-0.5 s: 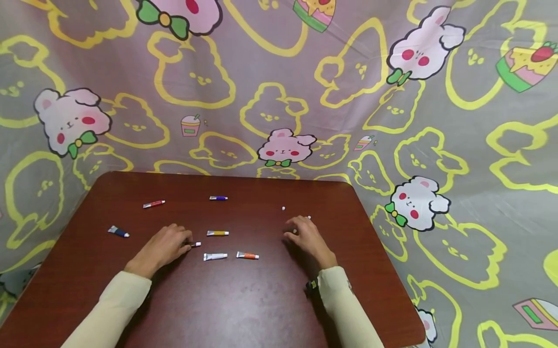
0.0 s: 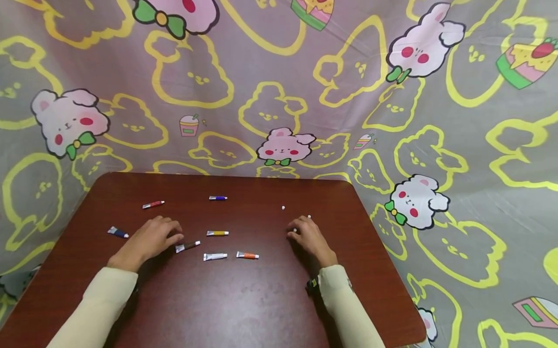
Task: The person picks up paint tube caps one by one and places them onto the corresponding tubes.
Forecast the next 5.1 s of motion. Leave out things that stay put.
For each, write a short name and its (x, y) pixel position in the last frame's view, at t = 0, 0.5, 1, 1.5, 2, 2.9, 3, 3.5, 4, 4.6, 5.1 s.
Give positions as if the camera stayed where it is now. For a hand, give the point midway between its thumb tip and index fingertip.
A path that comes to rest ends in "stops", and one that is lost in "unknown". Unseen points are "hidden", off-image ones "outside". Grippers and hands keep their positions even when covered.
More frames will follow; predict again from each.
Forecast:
dark blue paint tube: (118, 233) (119, 233) (120, 234) (122, 234) (120, 235) (131, 229) (137, 226) (161, 219) (182, 218) (202, 219) (213, 221)
small white cap: (295, 230) (295, 230) (295, 230) (294, 229) (295, 227) (294, 225) (293, 225) (289, 224) (285, 223) (280, 225) (274, 226)
left hand: (180, 238) (143, 230) (128, 230) (118, 234) (118, 237) (130, 232) (135, 230) (161, 222) (181, 220) (201, 222) (212, 223)
right hand: (288, 232) (288, 232) (293, 232) (294, 232) (295, 228) (294, 228) (293, 227) (289, 226) (284, 225) (279, 226) (273, 229)

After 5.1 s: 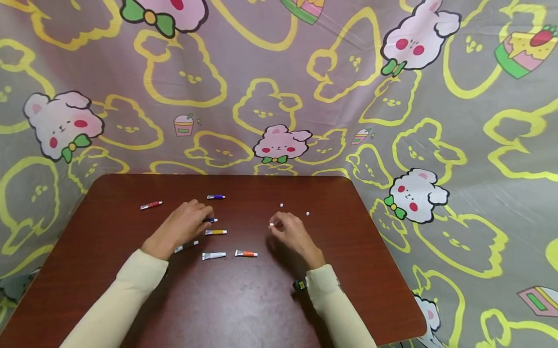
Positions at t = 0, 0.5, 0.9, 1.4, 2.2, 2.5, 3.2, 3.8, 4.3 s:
dark blue paint tube: (209, 220) (220, 221) (228, 224) (233, 228) (239, 232) stops
small white cap: (271, 224) (265, 226) (259, 228) (253, 229) (247, 231) stops
left hand: (209, 223) (218, 224) (227, 226) (232, 230) (237, 234) stops
right hand: (270, 227) (264, 230) (258, 231) (252, 232) (245, 234) stops

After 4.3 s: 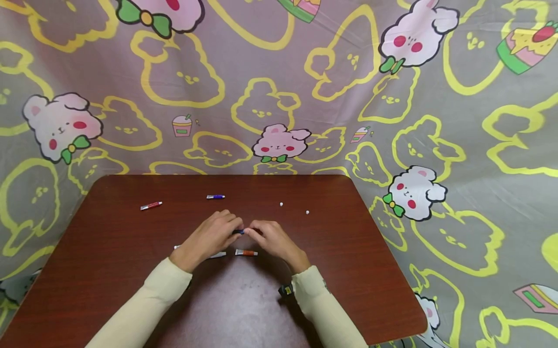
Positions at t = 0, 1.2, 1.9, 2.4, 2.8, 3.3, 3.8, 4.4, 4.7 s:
dark blue paint tube: (238, 231) (238, 231) (238, 231) (239, 231) (239, 231) (234, 227) (223, 222) (212, 218) (205, 220)
small white cap: (244, 231) (245, 231) (246, 231) (246, 231) (248, 231) (241, 227) (229, 222) (218, 218) (210, 220)
left hand: (239, 234) (239, 234) (240, 233) (241, 234) (241, 234) (234, 230) (222, 226) (211, 221) (204, 222)
right hand: (246, 235) (245, 232) (245, 233) (246, 234) (247, 233) (253, 232) (265, 227) (278, 223) (282, 223)

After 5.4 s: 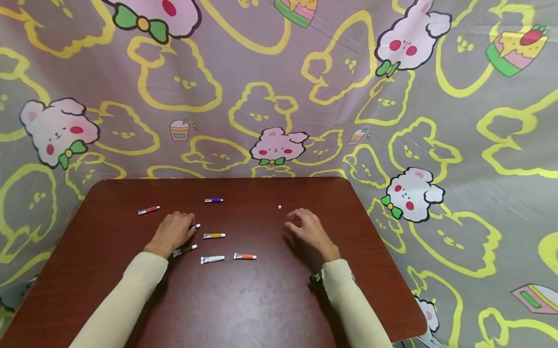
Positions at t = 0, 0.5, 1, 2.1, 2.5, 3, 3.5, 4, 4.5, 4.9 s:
red paint tube: (149, 210) (149, 210) (149, 210) hidden hidden (156, 208) (155, 208) (155, 211) (161, 209) (171, 207)
left hand: (192, 229) (192, 229) (191, 225) (165, 213) (158, 212) (153, 212) (150, 210) (150, 211) (154, 211) (168, 209)
right hand: (287, 222) (290, 220) (295, 221) (304, 215) (307, 215) (305, 215) (304, 217) (304, 219) (301, 218) (298, 217)

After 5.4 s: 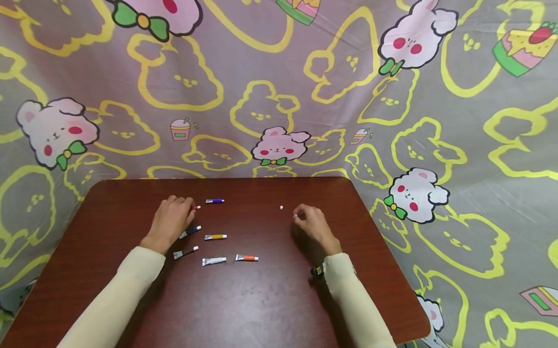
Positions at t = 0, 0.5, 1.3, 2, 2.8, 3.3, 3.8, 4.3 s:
red paint tube: (194, 208) (211, 209) (226, 213) (234, 217) (243, 222) (247, 225) stops
small white cap: (296, 215) (287, 217) (278, 219) (271, 219) (259, 222) (254, 224) stops
left hand: (191, 210) (208, 210) (224, 215) (232, 218) (241, 223) (245, 226) stops
right hand: (295, 217) (287, 218) (277, 222) (268, 221) (257, 225) (253, 227) stops

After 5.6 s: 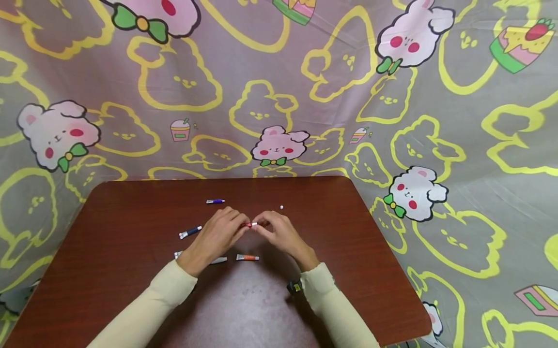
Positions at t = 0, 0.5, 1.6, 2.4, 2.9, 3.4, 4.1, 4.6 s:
red paint tube: (248, 224) (249, 224) (251, 226) (252, 227) (254, 229) (255, 232) (258, 233) (260, 234)
small white cap: (254, 224) (253, 223) (256, 226) (257, 226) (260, 229) (260, 231) (262, 233) (265, 234)
left hand: (247, 227) (249, 227) (250, 228) (251, 230) (253, 232) (254, 234) (257, 235) (260, 235)
right hand: (253, 227) (253, 227) (256, 227) (258, 225) (262, 220) (265, 218) (268, 216) (273, 215)

